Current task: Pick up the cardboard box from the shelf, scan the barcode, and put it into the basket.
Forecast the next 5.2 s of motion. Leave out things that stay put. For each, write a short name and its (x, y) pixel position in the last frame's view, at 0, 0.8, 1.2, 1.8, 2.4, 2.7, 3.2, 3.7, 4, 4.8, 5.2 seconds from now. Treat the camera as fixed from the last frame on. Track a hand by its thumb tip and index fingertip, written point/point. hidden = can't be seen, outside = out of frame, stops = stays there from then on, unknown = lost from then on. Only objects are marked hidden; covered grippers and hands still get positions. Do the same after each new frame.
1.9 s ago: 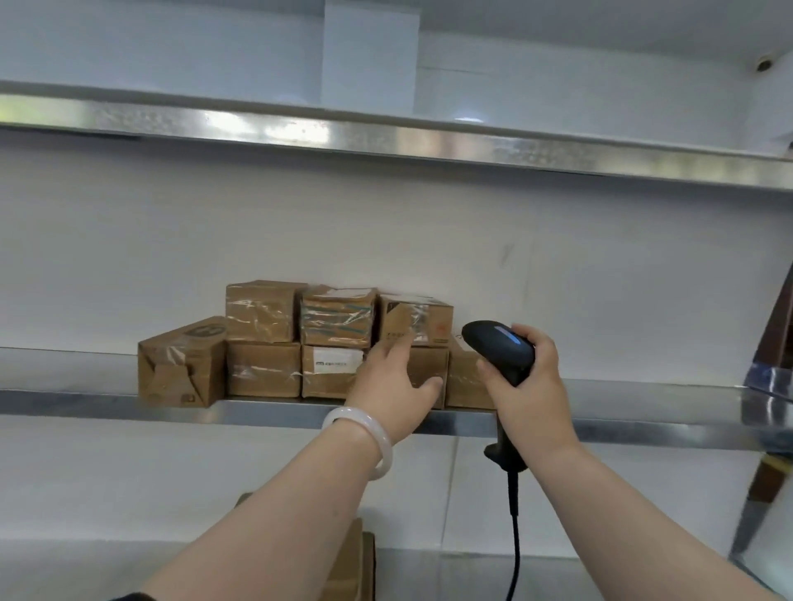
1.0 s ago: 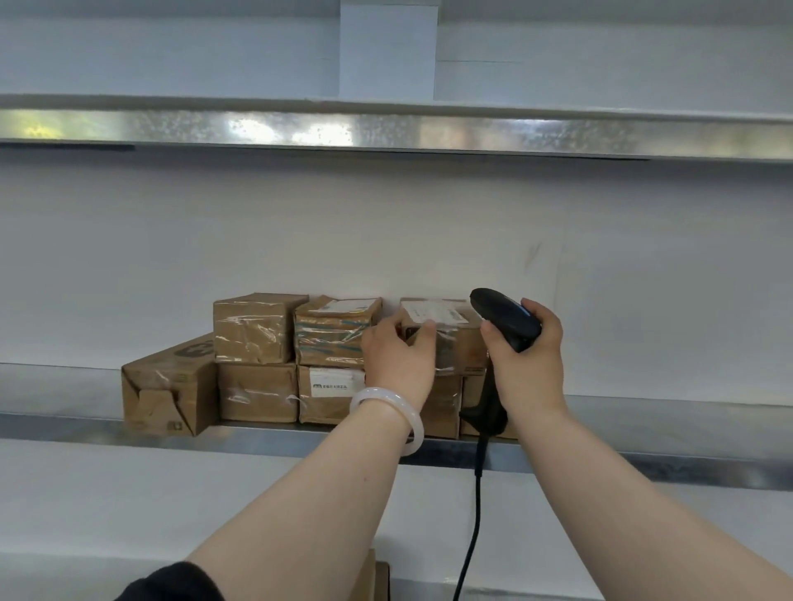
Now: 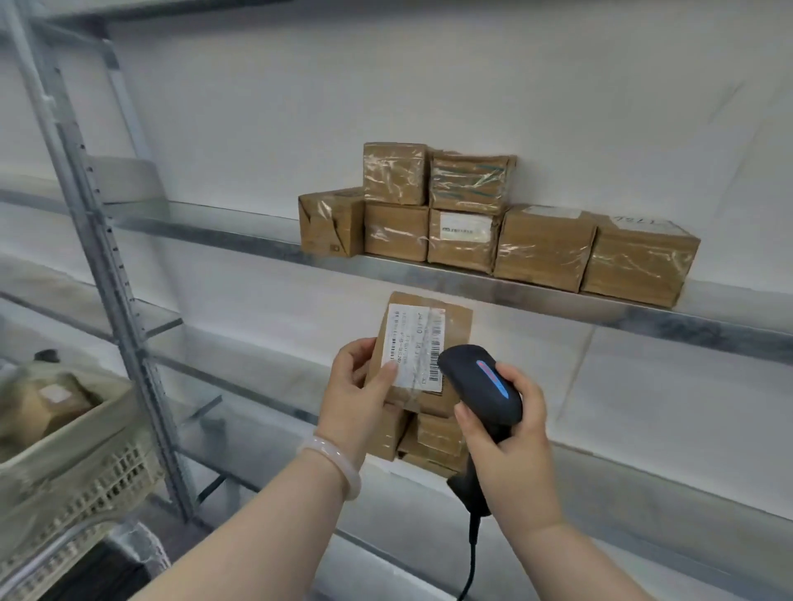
black handheld barcode scanner: (483, 397) (119, 446) outside outside outside outside (49, 347) (197, 364) (276, 392) (606, 304) (692, 268)
small taped cardboard box with white label: (421, 353) (78, 434) outside outside outside outside hidden hidden hidden hidden hidden
left hand: (393, 361)/(381, 340) (33, 438)/(43, 405) outside outside outside outside (33, 365)/(29, 342) (189, 370)/(201, 327) (266, 395)/(283, 351) (528, 297)/(520, 246) (609, 285)/(591, 231)
right hand: (454, 412)/(489, 370) (107, 481)/(103, 422) outside outside outside outside (37, 363)/(49, 329) (187, 374)/(204, 343) (264, 398)/(287, 366) (576, 308)/(626, 272) (661, 269)/(721, 234)

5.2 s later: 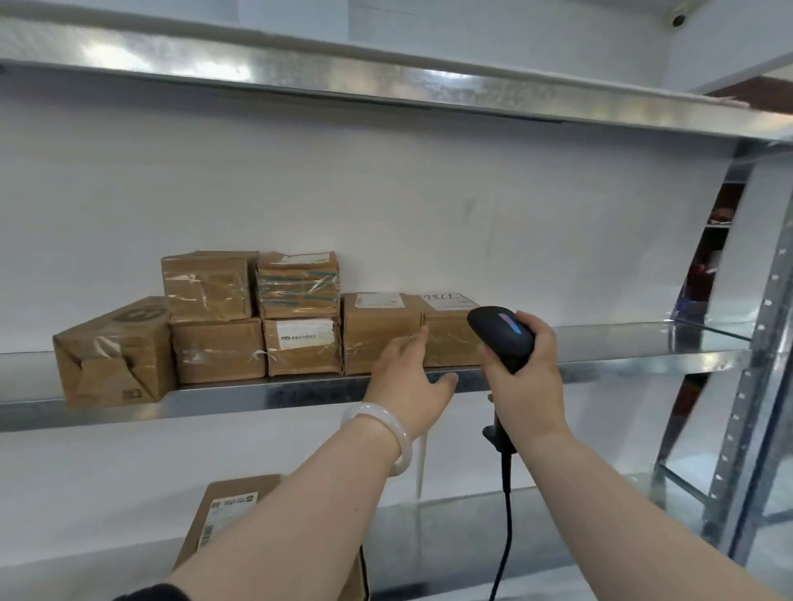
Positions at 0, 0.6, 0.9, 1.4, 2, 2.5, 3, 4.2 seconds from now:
black handheld barcode scanner: (504, 344) (516, 312) (523, 309) (521, 307) (546, 311) (577, 371) (546, 475) outside
cardboard box marked 7786: (449, 328) (449, 328) (462, 326) (462, 327) (482, 336) (467, 371) (404, 472) outside
left hand: (453, 369)/(423, 321) (486, 337)/(439, 303) (491, 339)/(442, 305) (475, 319)/(426, 299) (494, 311)/(471, 307) (501, 390)/(474, 360) (436, 509)/(383, 483) unknown
right hand: (485, 348)/(513, 317) (503, 311)/(521, 287) (514, 309)/(529, 286) (512, 304)/(525, 284) (535, 309)/(549, 287) (557, 389)/(585, 342) (531, 506)/(555, 449) outside

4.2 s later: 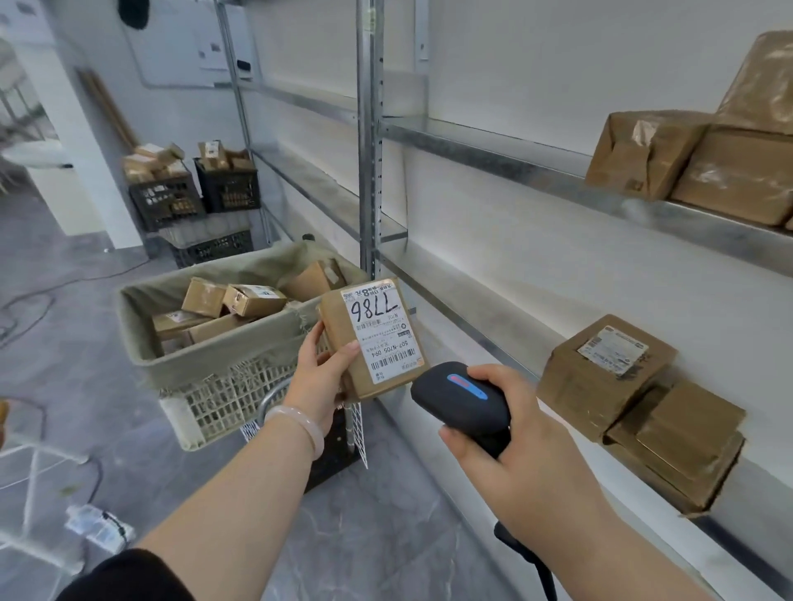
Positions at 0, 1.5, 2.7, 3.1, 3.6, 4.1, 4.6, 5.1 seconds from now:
black handheld barcode scanner: (466, 406) (350, 262) (359, 233) (464, 262) (739, 402) outside outside outside
cardboard box marked 7786: (373, 338) (321, 306) (294, 284) stops
left hand: (357, 344)/(327, 321) (299, 283)/(297, 289) (338, 249)/(330, 239) (441, 272)/(446, 247) (665, 387)/(689, 341) outside outside outside
right hand: (443, 433)/(470, 378) (337, 270)/(350, 245) (349, 243)/(360, 221) (451, 271)/(470, 248) (707, 408)/(765, 384) outside outside outside

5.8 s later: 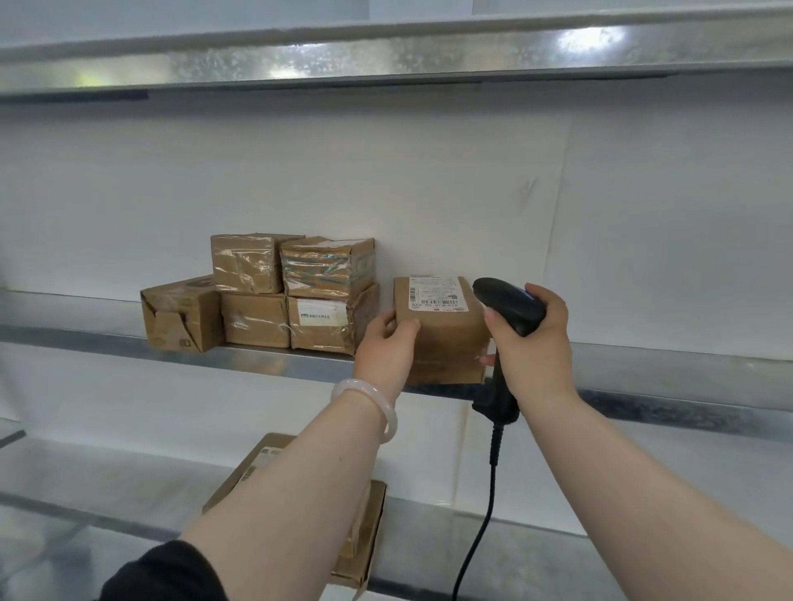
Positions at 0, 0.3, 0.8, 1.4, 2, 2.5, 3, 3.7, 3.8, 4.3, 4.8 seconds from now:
black handheld barcode scanner: (511, 313) (525, 358) (423, 499) outside outside outside outside outside outside outside outside
brown cardboard box with printed shipping label: (440, 327) (440, 342) (352, 450) outside outside outside outside outside outside outside outside
left hand: (410, 316)/(402, 303) (416, 360)/(417, 325) (327, 497)/(300, 446) outside outside outside outside outside outside outside outside
right hand: (491, 310)/(526, 283) (493, 360)/(537, 325) (392, 514)/(433, 470) outside outside outside outside outside outside outside outside

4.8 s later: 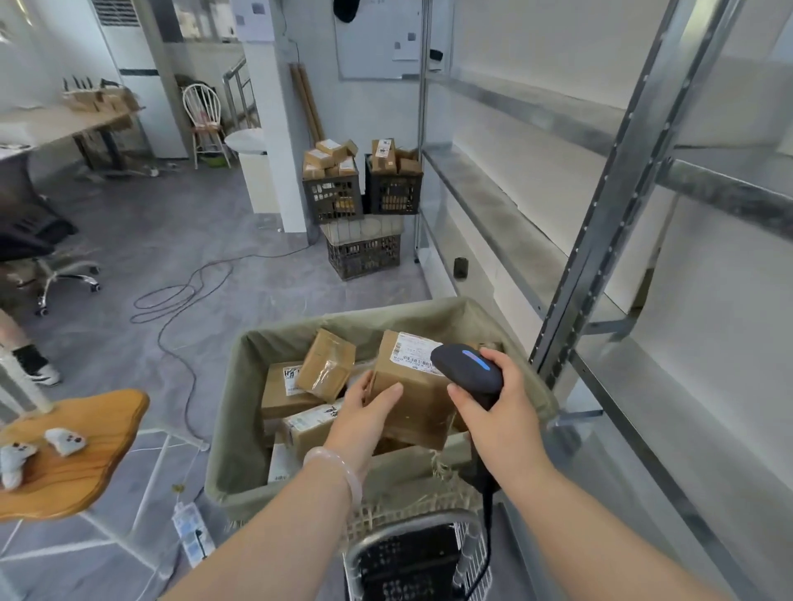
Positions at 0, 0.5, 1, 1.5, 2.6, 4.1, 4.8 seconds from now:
black handheld barcode scanner: (471, 378) (419, 322) (522, 377) outside hidden hidden outside
brown cardboard box with printed shipping label: (415, 388) (386, 346) (384, 363) stops
long cardboard box with label and handwriting: outside outside outside outside outside outside (462, 573)
left hand: (400, 387)/(386, 369) (381, 342)/(361, 317) (487, 380)/(482, 322) outside outside outside (412, 572)/(399, 499)
right hand: (450, 387)/(477, 351) (403, 327)/(430, 299) (498, 386)/(532, 357) outside unknown

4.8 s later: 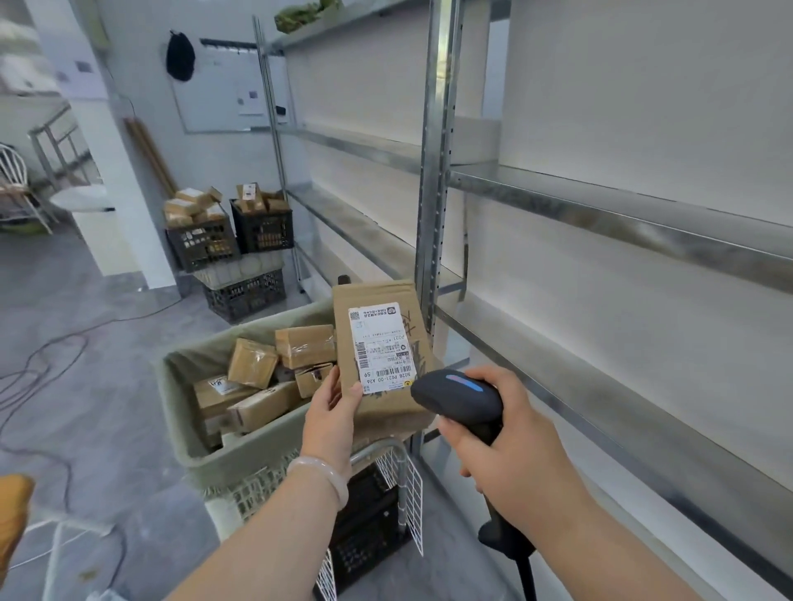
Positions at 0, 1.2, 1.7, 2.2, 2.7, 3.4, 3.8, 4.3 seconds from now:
black handheld barcode scanner: (462, 404) (256, 363) (264, 354) (362, 329) (764, 366) hidden hidden hidden
long cardboard box with label and handwriting: (383, 359) (203, 373) (191, 369) (190, 367) hidden hidden hidden hidden
left hand: (359, 385)/(343, 365) (191, 387)/(184, 388) (215, 374)/(176, 373) (317, 334)/(296, 297) (687, 357)/(674, 288) outside outside outside
right hand: (443, 424)/(462, 380) (240, 373)/(260, 344) (251, 365)/(270, 337) (345, 338)/(367, 309) (715, 371)/(792, 329) unknown

